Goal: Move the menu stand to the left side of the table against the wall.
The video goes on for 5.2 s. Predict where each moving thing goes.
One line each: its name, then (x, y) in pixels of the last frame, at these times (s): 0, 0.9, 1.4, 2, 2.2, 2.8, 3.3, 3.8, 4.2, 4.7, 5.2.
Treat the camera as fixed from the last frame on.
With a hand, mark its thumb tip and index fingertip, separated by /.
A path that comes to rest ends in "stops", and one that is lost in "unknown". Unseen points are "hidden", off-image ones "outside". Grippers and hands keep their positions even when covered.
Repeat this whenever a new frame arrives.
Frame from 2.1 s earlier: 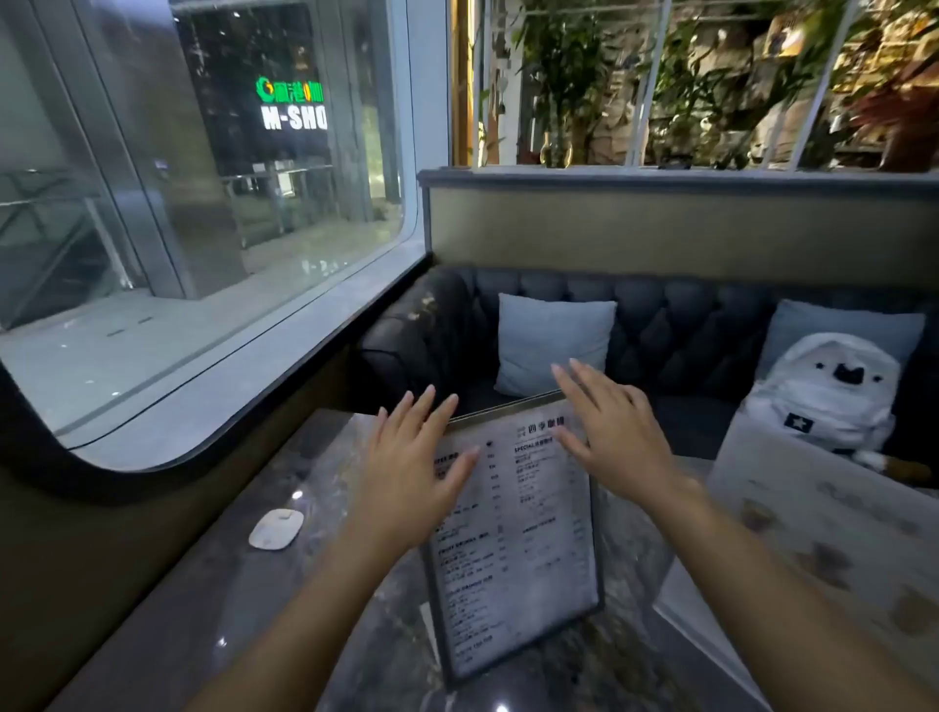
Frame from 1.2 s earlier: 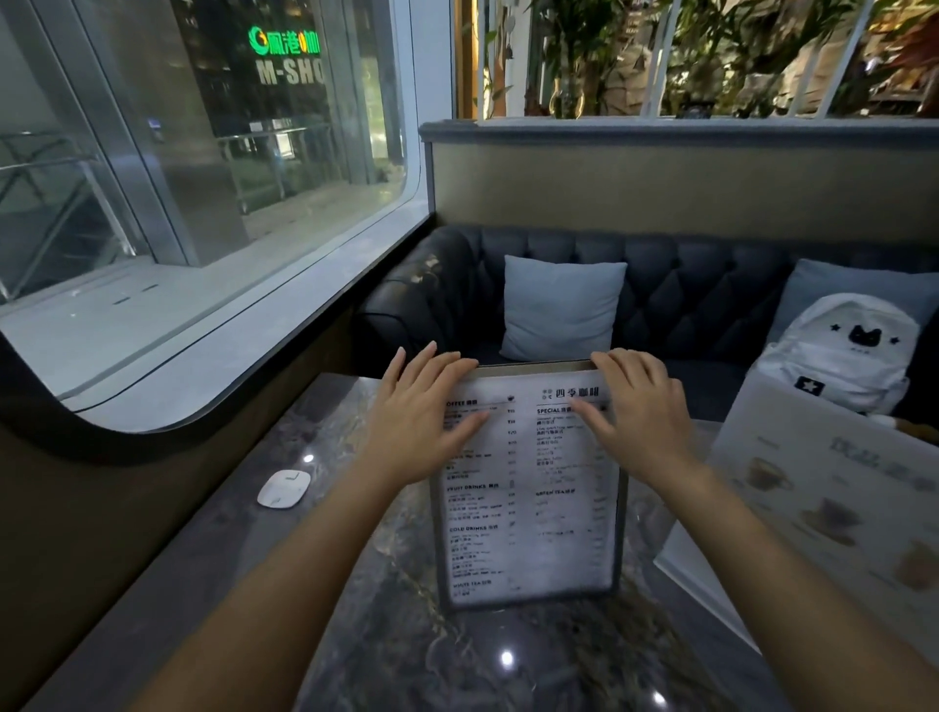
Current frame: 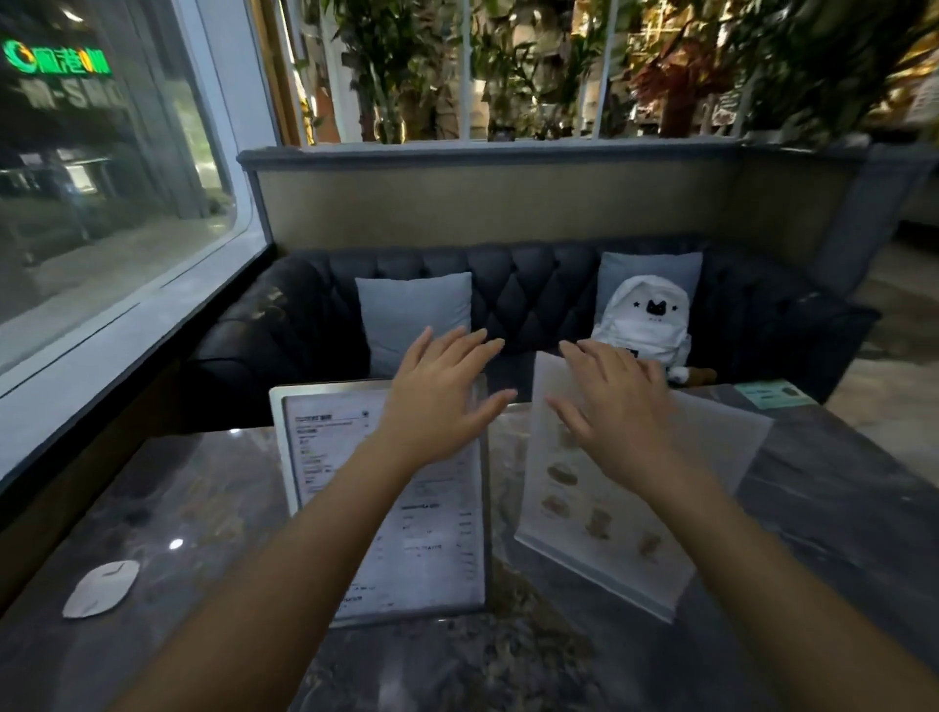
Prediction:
gray-framed text menu stand: (389, 506) (389, 506) (389, 506) (389, 506) (389, 506) (389, 506) (385, 497) (378, 499) (218, 568) outside outside
left hand: (511, 388)/(499, 336) (601, 422)/(586, 364) (613, 440)/(596, 375) (586, 412)/(577, 350) (526, 387)/(511, 335) (310, 397)/(282, 357) (294, 502)/(302, 491) (293, 518)/(291, 518) (106, 631)/(98, 633) outside outside
right hand: (553, 394)/(569, 346) (701, 378)/(693, 374) (700, 382)/(694, 370) (650, 374)/(650, 348) (567, 364)/(568, 340) (441, 386)/(461, 344) (472, 467)/(471, 464) (474, 474)/(464, 478) (344, 496)/(333, 507) (57, 649)/(40, 661) outside

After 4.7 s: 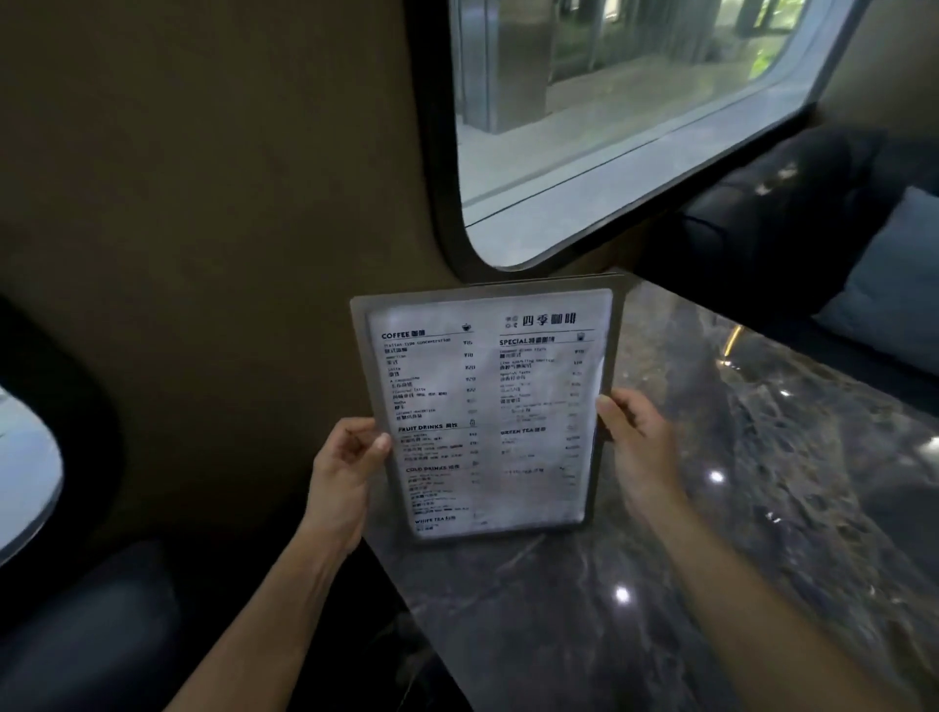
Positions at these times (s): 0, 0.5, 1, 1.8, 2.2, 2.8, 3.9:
gray-framed text menu stand: (493, 415) (459, 421) (459, 425) (455, 433) (456, 423) (428, 390) (390, 382)
left hand: (387, 438)/(388, 433) (354, 465)/(352, 460) (377, 524)/(376, 518) (413, 595)/(396, 582) (402, 578)/(386, 574) (361, 515)/(354, 517) (381, 488)/(369, 501)
right hand: (596, 397)/(585, 396) (542, 382)/(536, 380) (546, 447)/(536, 438) (511, 538)/(543, 455) (495, 513)/(532, 437) (454, 469)/(492, 403) (488, 463)/(501, 409)

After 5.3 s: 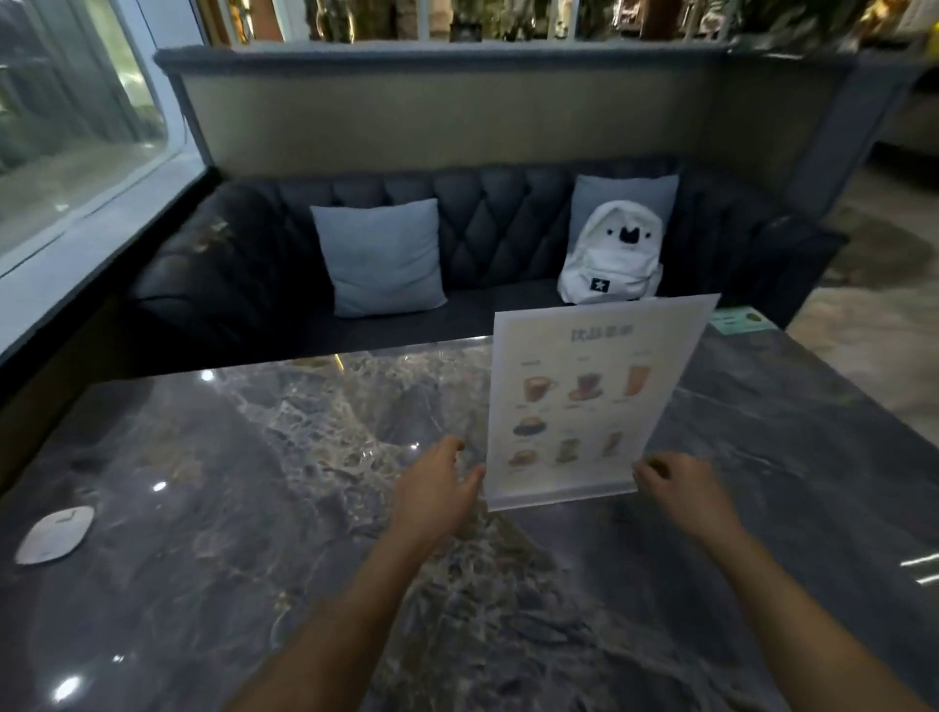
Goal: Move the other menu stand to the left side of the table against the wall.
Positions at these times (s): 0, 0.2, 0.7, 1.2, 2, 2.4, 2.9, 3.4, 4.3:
clear acrylic picture menu stand: (581, 404) (581, 406) (584, 413) (474, 396) outside outside outside outside outside
left hand: (483, 461)/(464, 444) (498, 435)/(479, 420) (490, 430)/(496, 426) (367, 438)/(375, 458) outside outside outside outside outside
right hand: (636, 467)/(645, 489) (649, 429)/(664, 423) (640, 399)/(650, 405) (525, 376)/(544, 379) (30, 420)/(89, 407) outside outside outside outside

